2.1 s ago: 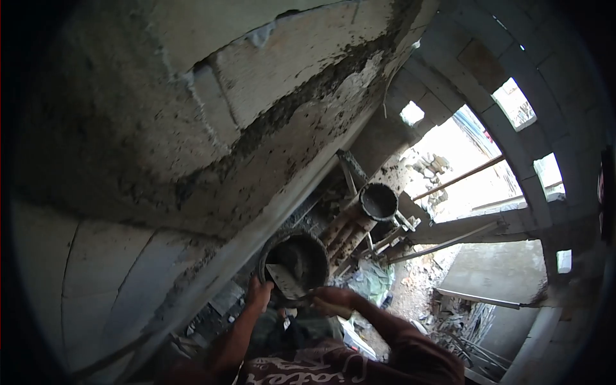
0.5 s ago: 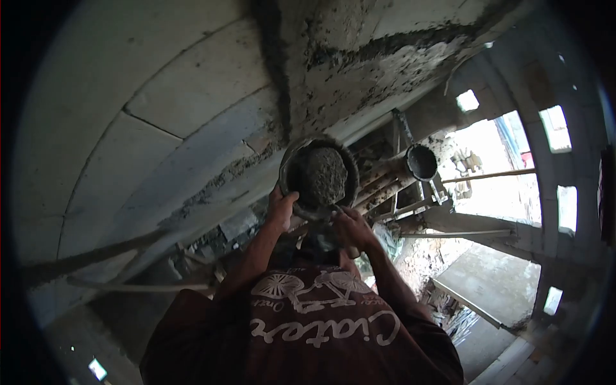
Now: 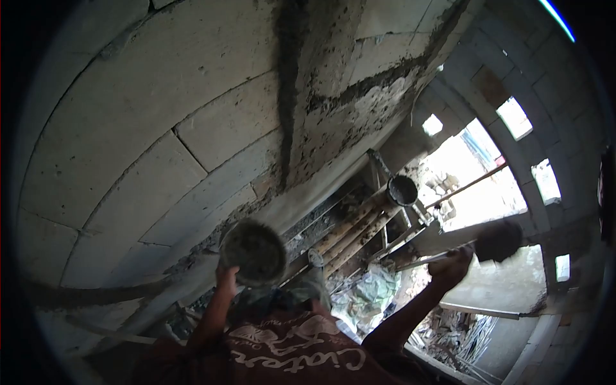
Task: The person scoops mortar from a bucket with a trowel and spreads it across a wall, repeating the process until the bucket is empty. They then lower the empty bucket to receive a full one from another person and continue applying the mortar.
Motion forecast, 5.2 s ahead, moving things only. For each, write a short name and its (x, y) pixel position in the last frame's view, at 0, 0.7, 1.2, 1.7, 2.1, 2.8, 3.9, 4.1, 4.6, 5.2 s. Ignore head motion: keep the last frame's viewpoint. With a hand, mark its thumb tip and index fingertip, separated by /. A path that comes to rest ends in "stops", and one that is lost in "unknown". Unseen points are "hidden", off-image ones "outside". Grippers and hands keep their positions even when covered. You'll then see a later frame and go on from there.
dark mortar bucket: (253, 253) (247, 271) (290, 234) (329, 199) (325, 207) (237, 268) (291, 219) (301, 207) (267, 231) (211, 292)
wooden-handled trowel: (487, 244) (309, 202) (310, 242) (324, 212) (353, 205) (479, 232) (287, 230) (304, 220) (479, 186) (331, 178)
left hand: (237, 266)/(230, 250) (241, 293)/(233, 284) (274, 247)/(261, 235) (312, 215)/(302, 198) (311, 218)/(305, 205) (224, 284)/(217, 275) (275, 233)/(270, 218) (285, 224)/(279, 209) (253, 242)/(251, 237) (214, 316)/(204, 306)
right hand: (461, 254)/(461, 245) (294, 220)/(301, 215) (327, 255)/(329, 251) (335, 232)/(332, 234) (363, 233)/(358, 234) (446, 206)/(448, 212) (298, 244)/(296, 247) (320, 243)/(316, 244) (449, 204)/(447, 200) (308, 188)/(310, 187)

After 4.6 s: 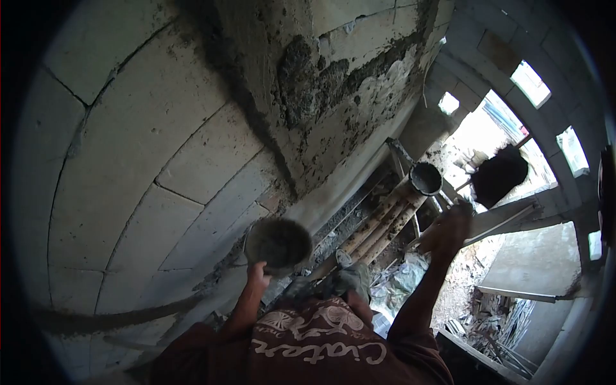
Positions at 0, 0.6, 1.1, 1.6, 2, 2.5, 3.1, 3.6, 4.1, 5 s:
dark mortar bucket: (278, 245) (234, 305) (231, 295) (245, 278) (261, 272) (294, 238) (296, 220) (291, 227) (290, 239) (333, 247)
wooden-handled trowel: (491, 186) (327, 190) (304, 141) (401, 172) (296, 191) (293, 249) (308, 229) (298, 201) (297, 273) (318, 253)
left hand: (264, 258)/(263, 253) (238, 327)/(228, 318) (235, 321)/(225, 314) (242, 297)/(237, 292) (247, 287)/(246, 283) (280, 260)/(275, 248) (286, 241)/(278, 231) (280, 245)/(271, 235) (274, 267)/(260, 248) (299, 266)/(299, 255)
right hand: (454, 211)/(453, 205) (305, 204)/(308, 202) (276, 160)/(278, 164) (375, 210)/(370, 198) (292, 201)/(301, 195) (316, 258)/(320, 258) (324, 226)/(327, 220) (317, 203)/(317, 197) (310, 268)/(311, 269) (340, 251)/(336, 252)

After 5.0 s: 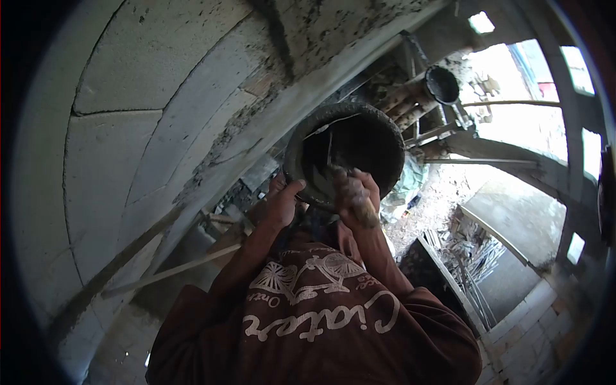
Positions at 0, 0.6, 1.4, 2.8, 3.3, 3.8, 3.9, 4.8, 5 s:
dark mortar bucket: (346, 156) (295, 167) (259, 176) (305, 125) (313, 122) (313, 110) (310, 109) (247, 183) (249, 179)
wooden-handled trowel: (329, 168) (313, 129) (276, 170) (314, 129) (358, 112) (316, 125) (317, 121) (368, 10) (297, 100)
left hand: (300, 180)/(299, 164) (265, 182)/(264, 157) (241, 194)/(234, 175) (282, 154)/(270, 134) (292, 148)/(276, 126) (282, 143)/(275, 117) (279, 140)/(272, 116) (236, 203)/(234, 195) (239, 200)/(233, 189)
right hand: (359, 168)/(355, 171) (344, 150)/(341, 138) (295, 182)/(301, 174) (335, 151)/(332, 148) (370, 144)/(369, 140) (342, 169)/(339, 169) (339, 168)/(337, 169) (376, 22)/(384, 21) (280, 130)/(293, 116)

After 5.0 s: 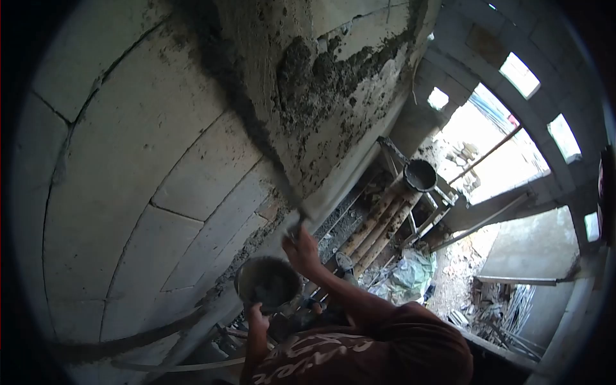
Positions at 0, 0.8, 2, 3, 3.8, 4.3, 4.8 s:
dark mortar bucket: (268, 284) (299, 250) (259, 283) (294, 256) (271, 277) (239, 329) (256, 289)
wooden-handled trowel: (298, 218) (295, 259) (317, 138) (286, 263) (449, 243) (310, 238) (294, 128)
left hand: (260, 300)/(254, 293) (274, 272)/(271, 251) (259, 302)/(253, 297) (268, 274)/(267, 253) (257, 293)/(256, 287) (243, 343)/(233, 335) (254, 314)/(248, 309)
right hand: (290, 239)/(297, 229) (314, 290)/(313, 287) (305, 169)/(311, 161) (295, 285)/(294, 283) (395, 205)/(399, 208) (297, 254)/(295, 258) (296, 153)/(294, 163)

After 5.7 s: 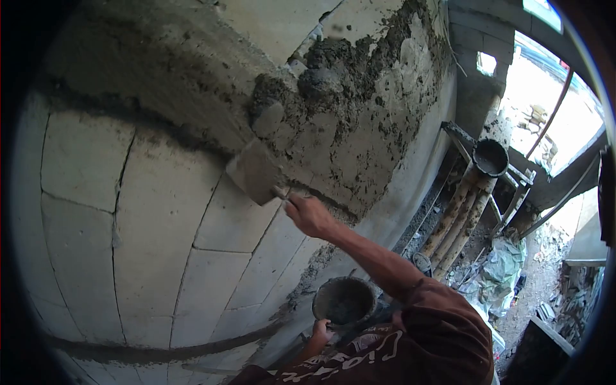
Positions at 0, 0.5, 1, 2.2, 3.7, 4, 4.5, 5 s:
dark mortar bucket: (345, 302) (359, 293) (367, 287) (345, 271) (360, 238) (382, 243) (373, 247) (365, 240)
wooden-handled trowel: (262, 177) (291, 132) (346, 141) (353, 265) (330, 256) (373, 276) (401, 250) (429, 256)
left hand: (330, 319)/(330, 318) (343, 313)/(343, 312) (348, 308)/(347, 304) (331, 288)/(328, 271) (332, 276)/(329, 257) (349, 274)/(347, 253) (352, 271)/(342, 248) (347, 266)/(336, 240)
right hand: (288, 193)/(293, 197) (312, 157)/(315, 171) (351, 158)/(346, 171) (365, 271)/(369, 265) (357, 248)/(342, 255) (397, 271)/(381, 281) (409, 272)/(411, 263) (431, 272)/(436, 270)

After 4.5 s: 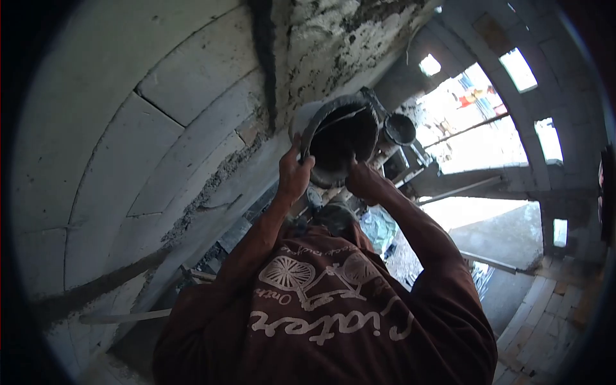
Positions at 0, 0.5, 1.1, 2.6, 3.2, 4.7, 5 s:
dark mortar bucket: (337, 139) (336, 128) (355, 124) (301, 144) (325, 133) (250, 214) (261, 209)
wooden-handled trowel: (350, 154) (373, 165) (347, 134) (296, 159) (331, 148) (355, 81) (372, 14)
left hand: (309, 160)/(300, 135) (311, 150)/(304, 123) (326, 128)/(325, 115) (278, 162)/(276, 143) (296, 151)/(292, 119) (249, 241)/(238, 228) (252, 228)/(246, 225)
right hand: (356, 174)/(356, 168) (376, 179)/(375, 181) (355, 167)/(350, 167) (314, 164)/(316, 156) (338, 155)/(338, 151) (347, 90)/(340, 92) (368, 26)/(358, 30)

